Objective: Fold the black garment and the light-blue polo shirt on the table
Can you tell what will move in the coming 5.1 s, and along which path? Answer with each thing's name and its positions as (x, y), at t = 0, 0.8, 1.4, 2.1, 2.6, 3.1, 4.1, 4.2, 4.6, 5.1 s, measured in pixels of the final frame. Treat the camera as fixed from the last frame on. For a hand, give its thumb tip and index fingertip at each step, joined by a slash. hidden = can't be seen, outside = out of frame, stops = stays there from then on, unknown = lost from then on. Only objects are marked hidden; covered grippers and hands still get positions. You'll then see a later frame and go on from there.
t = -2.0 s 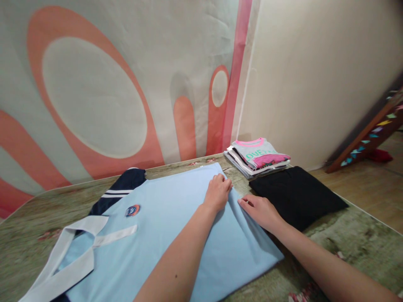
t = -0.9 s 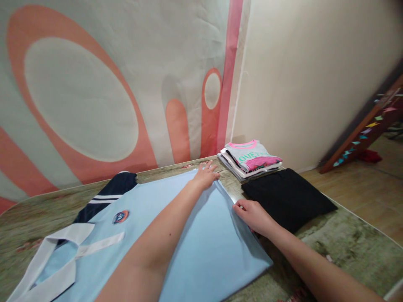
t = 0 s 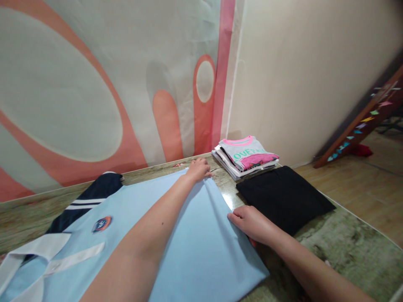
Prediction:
light-blue polo shirt: (145, 243) (145, 243) (145, 244) (145, 244) (145, 244) (145, 247) (145, 260) (143, 257) stops
left hand: (214, 175)/(209, 174) (212, 177)/(208, 175) (213, 178)/(210, 173) (206, 175)/(209, 176) (209, 175)/(212, 175) (221, 193)/(212, 183) (47, 258)/(44, 271) (56, 254)/(51, 266) (54, 255)/(49, 260) (48, 258)/(47, 265)
right hand: (230, 214)/(239, 230) (232, 215)/(242, 232) (231, 219)/(241, 223) (231, 220)/(228, 214) (230, 219)/(228, 214) (231, 212)/(228, 216) (221, 205)/(213, 197) (222, 205)/(213, 196) (220, 204)/(213, 193) (219, 204)/(213, 194)

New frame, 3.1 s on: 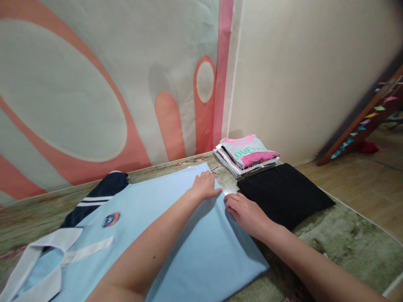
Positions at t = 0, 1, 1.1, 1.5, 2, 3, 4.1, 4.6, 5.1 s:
light-blue polo shirt: (151, 239) (152, 251) (150, 249) (150, 247) (148, 247) (144, 248) (148, 255) (153, 252) (155, 246)
left hand: (222, 190)/(214, 180) (64, 249)/(61, 260) (71, 245)/(67, 256) (69, 246)/(65, 251) (65, 248)/(64, 255) (60, 255)/(63, 262) (114, 280)/(121, 249) (155, 219)/(159, 204) (188, 203)/(192, 188)
right hand: (232, 207)/(229, 211) (223, 201)/(215, 194) (224, 201)/(214, 193) (221, 200)/(215, 190) (221, 200)/(215, 190) (221, 200)/(214, 190) (219, 242)/(208, 220) (158, 221)/(153, 208) (209, 175)/(201, 164)

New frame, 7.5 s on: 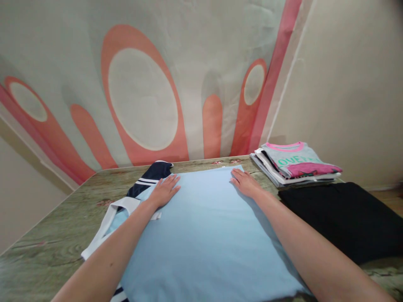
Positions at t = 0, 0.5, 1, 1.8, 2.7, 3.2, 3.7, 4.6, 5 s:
light-blue polo shirt: (192, 226) (192, 229) (197, 207) (198, 215) (197, 217) (196, 221) (193, 218) (185, 213) (181, 209)
left hand: (179, 187)/(181, 178) (190, 234)/(197, 215) (199, 203)/(201, 191) (177, 243)/(185, 221) (179, 234)/(184, 214) (143, 268)/(153, 241) (151, 231)/(158, 213) unknown
right hand: (233, 179)/(231, 172) (233, 179)/(233, 171) (229, 175)/(228, 168) (217, 270)/(206, 237) (259, 262)/(247, 233) outside/(260, 277) (233, 291)/(219, 255) (232, 208)/(234, 193) (234, 201)/(229, 190)

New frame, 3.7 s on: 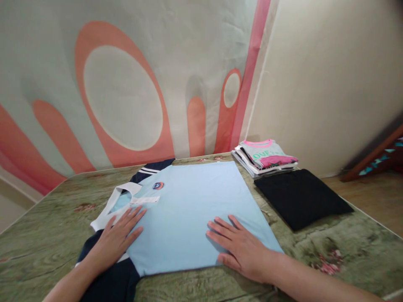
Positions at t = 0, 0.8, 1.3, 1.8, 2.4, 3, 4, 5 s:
light-blue polo shirt: (183, 210) (175, 207) (170, 205) stops
right hand: (219, 260)/(206, 235) (217, 197)/(218, 185) (218, 192)/(214, 183) (246, 194)/(246, 198) (242, 196)/(241, 195) (240, 192)/(241, 194) (242, 193)/(244, 195) (244, 192)/(246, 193)

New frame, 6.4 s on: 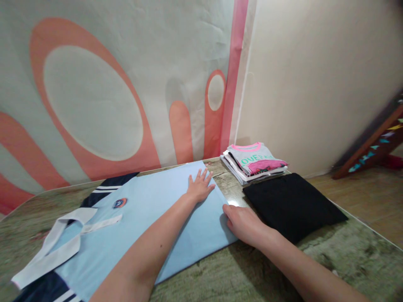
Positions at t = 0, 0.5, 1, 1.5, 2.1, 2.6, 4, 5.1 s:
light-blue polo shirt: (151, 220) (150, 227) (150, 227) (150, 227) (150, 227) (150, 227) (160, 240) (147, 267)
left hand: (214, 185)/(213, 173) (216, 208)/(216, 196) (256, 279)/(247, 235) (161, 237)/(164, 217) (132, 276)/(144, 254) (174, 251)/(181, 227) unknown
right hand: (233, 218)/(227, 216) (238, 199)/(238, 203) (235, 202)/(234, 205) (220, 216)/(212, 213) (220, 219)/(214, 221) (219, 220)/(213, 216) (196, 189)/(194, 181) unknown

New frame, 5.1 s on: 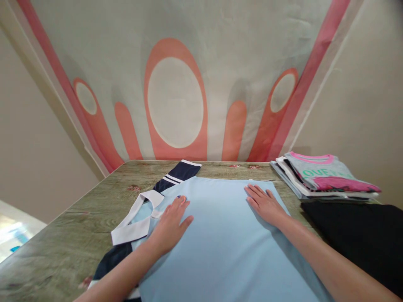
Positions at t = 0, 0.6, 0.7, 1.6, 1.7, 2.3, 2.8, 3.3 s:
light-blue polo shirt: (205, 233) (211, 227) (210, 224) (222, 241) (223, 244) (217, 253) stops
left hand: (191, 216)/(189, 203) (210, 211)/(211, 194) (208, 205)/(212, 191) (251, 290)/(266, 260) outside/(269, 280) (224, 275)/(239, 268) (205, 238)/(212, 222) (204, 228)/(210, 228)

